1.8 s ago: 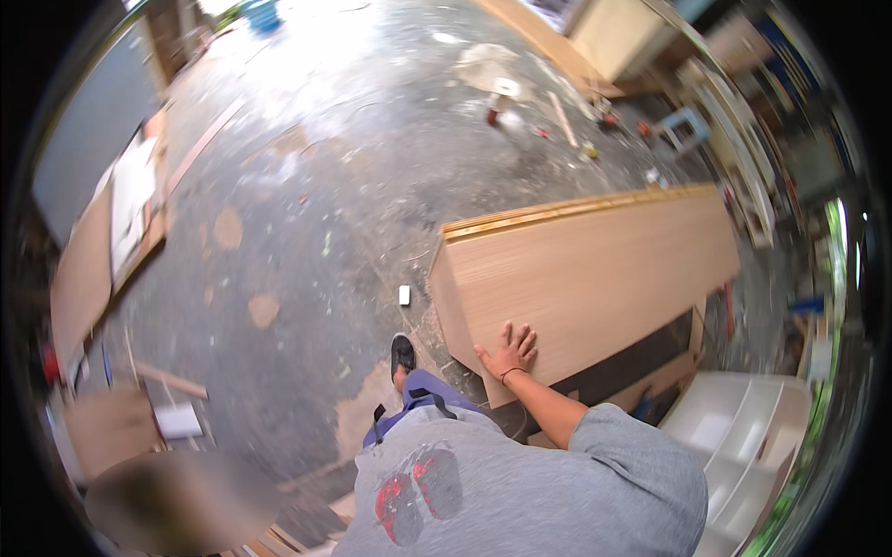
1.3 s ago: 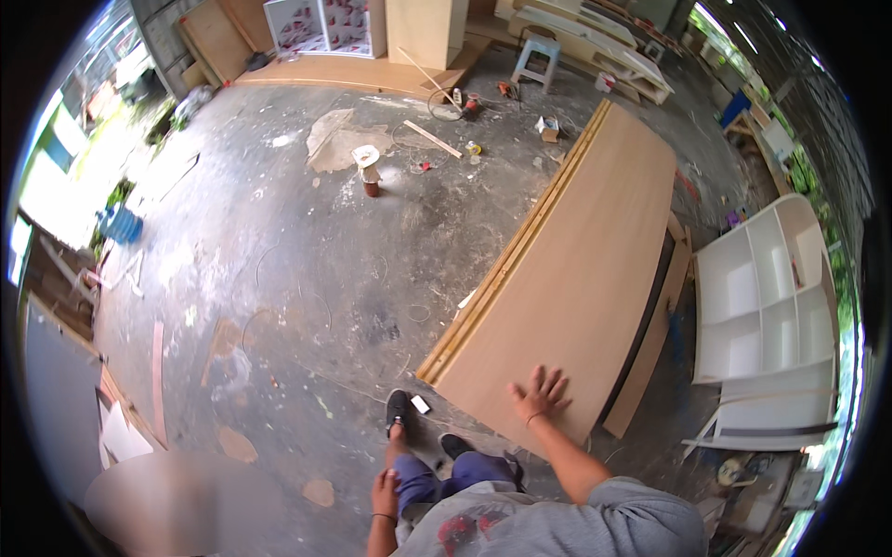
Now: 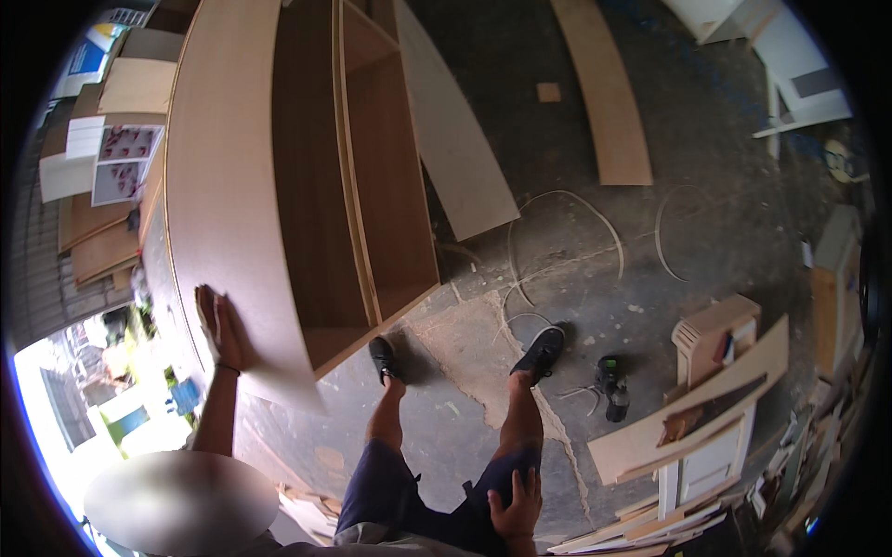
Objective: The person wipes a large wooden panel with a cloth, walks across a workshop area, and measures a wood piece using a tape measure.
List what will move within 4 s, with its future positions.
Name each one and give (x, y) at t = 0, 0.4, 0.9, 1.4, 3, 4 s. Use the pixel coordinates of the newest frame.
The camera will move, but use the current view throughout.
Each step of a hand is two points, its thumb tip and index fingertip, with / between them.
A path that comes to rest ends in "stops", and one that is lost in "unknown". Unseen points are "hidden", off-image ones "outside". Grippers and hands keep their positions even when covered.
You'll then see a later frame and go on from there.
white wiping cloth: hidden hidden hidden hidden outside (241, 171)
left hand: (218, 300)/(205, 286) (219, 307)/(206, 288) (251, 310)/(230, 296) (260, 314)/(246, 332) (240, 202)/(225, 251) (300, 343)/(327, 362)
right hand: (492, 493)/(519, 472) (526, 505)/(530, 488) (573, 412)/(584, 393) (541, 113)/(544, 102) outside (254, 152)/(244, 148)

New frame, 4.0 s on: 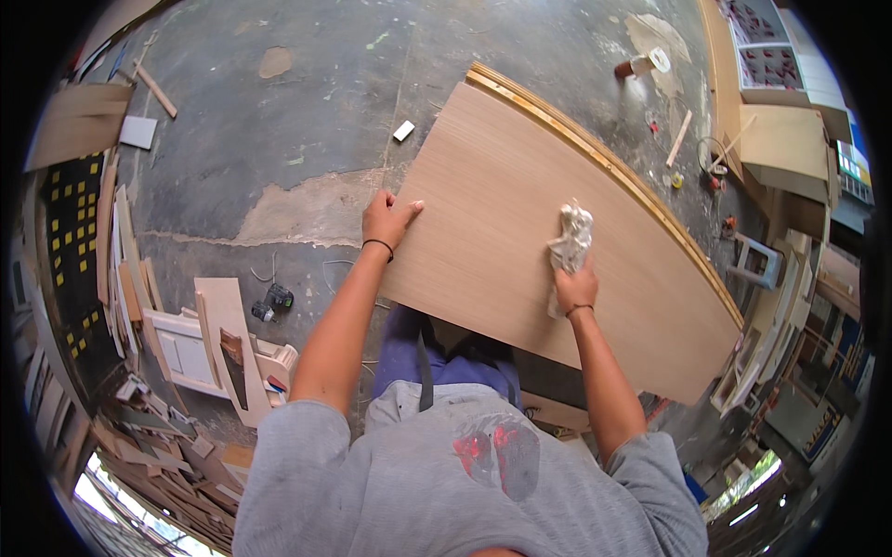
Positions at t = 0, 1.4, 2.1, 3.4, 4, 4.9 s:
white wiping cloth: (571, 240) (399, 197) (382, 218) (538, 142) (568, 220) (562, 261)
left hand: (419, 205)/(393, 208) (394, 239)/(386, 240) (391, 251)/(392, 244) (408, 220)/(390, 224) (427, 167)/(401, 163) (421, 155)/(389, 157)
right hand: (562, 271)/(580, 257) (433, 233)/(438, 207) (410, 246)/(414, 228) (530, 169)/(561, 153) (555, 247)/(584, 234) (550, 287)/(578, 271)

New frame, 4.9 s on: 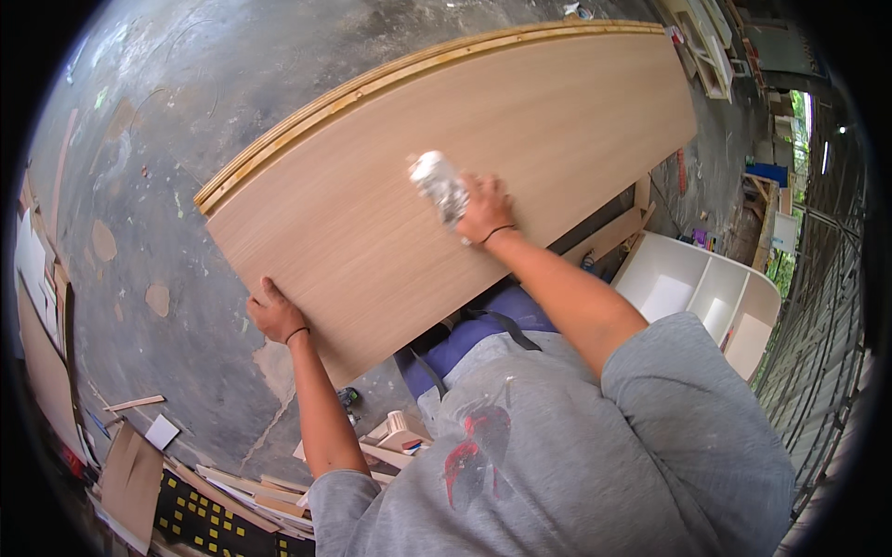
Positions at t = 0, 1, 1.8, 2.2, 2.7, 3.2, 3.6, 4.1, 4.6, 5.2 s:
white wiping cloth: (440, 185) (516, 154) (559, 129) (375, 181) (475, 87) (558, 81) (542, 130) (627, 98) (613, 98) (558, 136)
left hand: (264, 273)/(258, 293) (400, 266)/(365, 234) (380, 273)/(338, 244) (333, 219)/(304, 207) (331, 229)/(304, 217) (324, 224)/(298, 212) (321, 222)/(294, 210) (388, 210)/(360, 191) (539, 170)/(517, 127) (538, 173)/(510, 127)
right hand: (457, 215)/(462, 175) (499, 192)/(518, 160) (569, 150)/(580, 126) (416, 196)/(408, 164) (496, 116)/(498, 82) (560, 101)/(566, 80) (555, 155)/(559, 129) (623, 114)/(631, 98) (621, 119)/(625, 101) (577, 159)/(575, 134)

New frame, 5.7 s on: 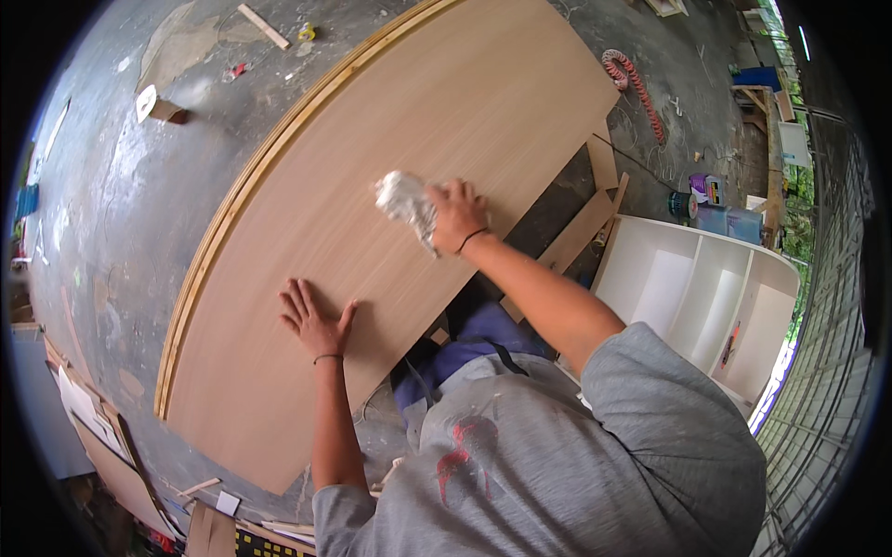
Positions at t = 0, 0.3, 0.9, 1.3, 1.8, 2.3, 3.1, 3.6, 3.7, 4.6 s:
white wiping cloth: (407, 203) (479, 124) (484, 122) (514, 34) (506, 18) (444, 63) (482, 130) (538, 44) (546, 32) (527, 14)
left hand: (355, 303)/(300, 282) (347, 301)/(295, 287) (315, 159)/(278, 159) (307, 161)/(288, 170) (306, 164)/(288, 172) (312, 166)/(291, 173) (317, 157)/(296, 163) (311, 163)/(289, 170) (314, 159)/(292, 166) (317, 160)/(297, 165)
right hand: (439, 222)/(435, 189) (501, 145)/(499, 117) (507, 140)/(501, 110) (530, 52)/(528, 30) (526, 34)/(522, 12) (478, 75)/(465, 51) (509, 134)/(507, 112) (552, 58)/(560, 45) (559, 43)/(565, 31) (535, 20)/(543, 11)

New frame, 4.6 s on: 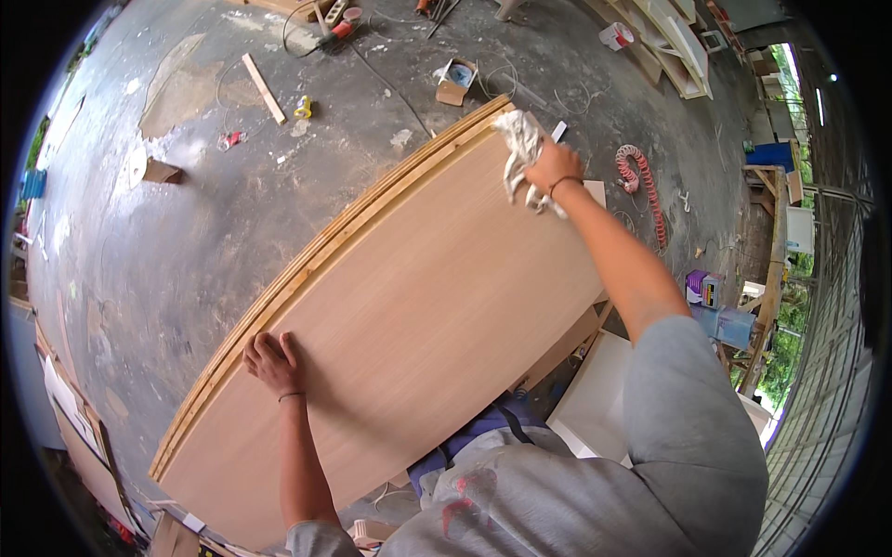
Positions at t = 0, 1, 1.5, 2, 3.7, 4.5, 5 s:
white wiping cloth: (523, 149) (229, 457) (311, 322) (297, 415) (470, 252) (523, 158) (448, 229)
left hand: (281, 333)/(263, 333) (262, 458)/(249, 452) (265, 466)/(248, 463) (261, 459)/(244, 456) (274, 444)/(254, 454) (271, 449)/(252, 458) (293, 451)/(274, 463)
right hand: (530, 160)/(544, 143) (256, 460)/(239, 440) (330, 346)/(327, 296) (325, 422)/(316, 388) (489, 271)/(493, 233) (537, 187)/(543, 151) (476, 236)/(455, 208)

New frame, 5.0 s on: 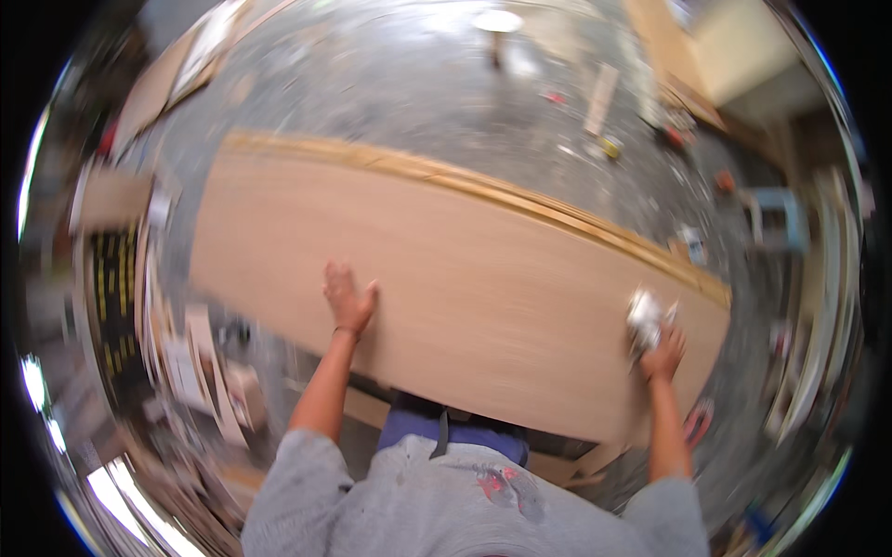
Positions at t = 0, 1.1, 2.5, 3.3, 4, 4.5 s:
white wiping cloth: (645, 322) (341, 296) (498, 362) (635, 361) (704, 351) (728, 325)
left hand: (365, 286)/(335, 271) (337, 331)/(352, 304) (415, 356)/(440, 342) (377, 364)/(401, 347) (378, 365)/(391, 354) (368, 421)/(366, 415)
right hand: (651, 343)/(663, 318) (359, 288)/(336, 278) (516, 386)/(514, 358) (632, 378)/(649, 368) (702, 361)/(716, 358) (717, 331)/(738, 326)

